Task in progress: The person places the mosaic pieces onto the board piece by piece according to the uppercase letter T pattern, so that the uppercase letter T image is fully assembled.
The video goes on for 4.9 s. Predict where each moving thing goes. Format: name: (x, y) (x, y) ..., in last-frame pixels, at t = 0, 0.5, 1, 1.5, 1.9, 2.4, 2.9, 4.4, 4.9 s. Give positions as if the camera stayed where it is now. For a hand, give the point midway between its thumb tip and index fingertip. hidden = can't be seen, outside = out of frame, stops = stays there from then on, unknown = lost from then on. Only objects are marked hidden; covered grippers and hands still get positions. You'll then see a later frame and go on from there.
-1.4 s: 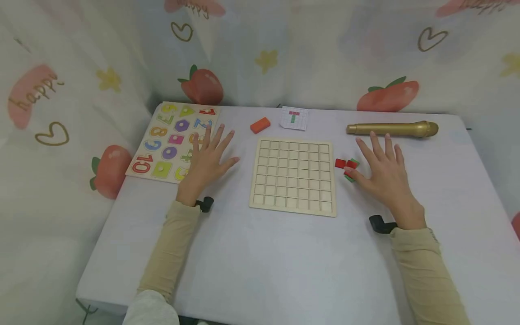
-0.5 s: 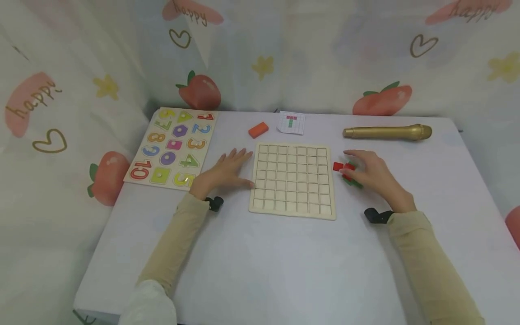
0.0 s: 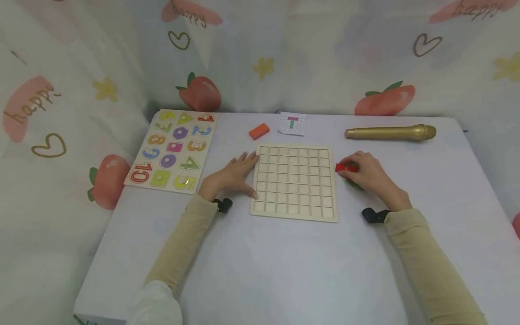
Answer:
red square tile: (340, 167) (342, 165) (325, 159) (308, 157) (295, 157) (286, 158) stops
right hand: (349, 168) (349, 166) (333, 161) (315, 158) (303, 159) (294, 159) (293, 159) (345, 160) (358, 165)

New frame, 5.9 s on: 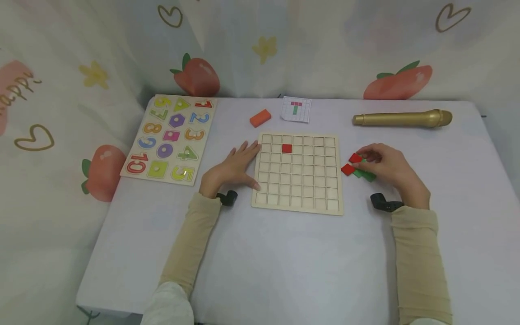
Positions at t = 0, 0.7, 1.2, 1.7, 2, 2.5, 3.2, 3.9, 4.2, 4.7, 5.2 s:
red square tile: (355, 159) (356, 154) (348, 149) (323, 147) (310, 146) (299, 147) stops
right hand: (364, 159) (366, 156) (356, 151) (333, 149) (320, 148) (308, 148) (307, 149) (323, 151) (337, 150) (354, 157) (356, 167)

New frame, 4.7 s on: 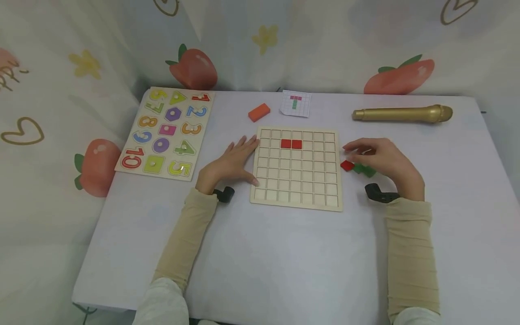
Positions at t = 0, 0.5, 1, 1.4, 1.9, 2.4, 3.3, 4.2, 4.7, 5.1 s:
red square tile: (347, 165) (347, 165) (348, 164) (347, 164) (347, 164) (347, 164) (333, 149) (310, 143) stops
right hand: (354, 153) (356, 163) (355, 164) (356, 164) (356, 164) (356, 165) (341, 151) (319, 145) stops

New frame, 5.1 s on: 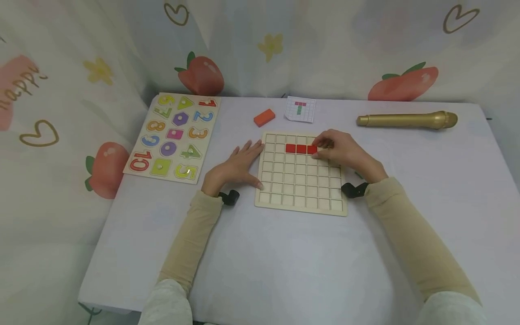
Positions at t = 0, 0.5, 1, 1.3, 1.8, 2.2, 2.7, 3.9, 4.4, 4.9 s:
green square tile: (358, 175) (358, 175) (358, 175) (358, 175) (363, 172) (361, 171) (357, 169) (321, 158) (309, 157) (302, 158)
right hand: (323, 151) (325, 151) (347, 158) (363, 163) (371, 171) (370, 172) (368, 171) (332, 160) (319, 158) (312, 159)

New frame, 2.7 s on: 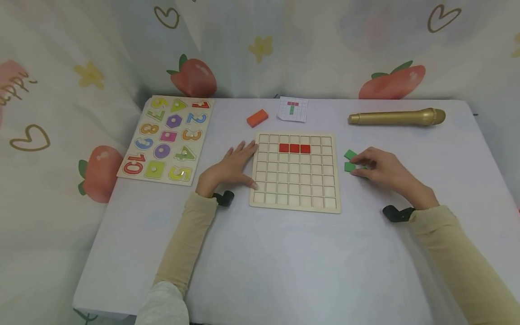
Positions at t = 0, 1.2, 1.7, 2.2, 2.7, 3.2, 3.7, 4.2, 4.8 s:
green square tile: (349, 167) (313, 157) (301, 156) (295, 157) stops
right hand: (360, 168) (324, 159) (311, 157) (305, 158) (305, 158) (318, 155) (341, 150) (354, 151) (359, 154)

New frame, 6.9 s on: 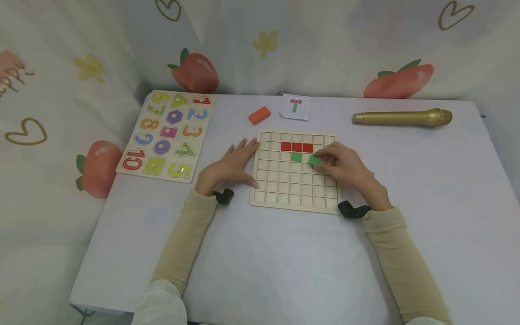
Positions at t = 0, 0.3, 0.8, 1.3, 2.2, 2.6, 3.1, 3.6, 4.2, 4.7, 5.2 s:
green square tile: (314, 161) (305, 163) (298, 166) stops
green square tile: (371, 173) (371, 173) (371, 173) (371, 173) (369, 173) (368, 173) (368, 174) (366, 175) (340, 173) (324, 174) (311, 174)
right hand: (325, 162) (314, 164) (307, 167) (306, 166) (350, 167) (367, 172) (377, 175) (374, 176) (348, 174) (332, 176) (320, 176)

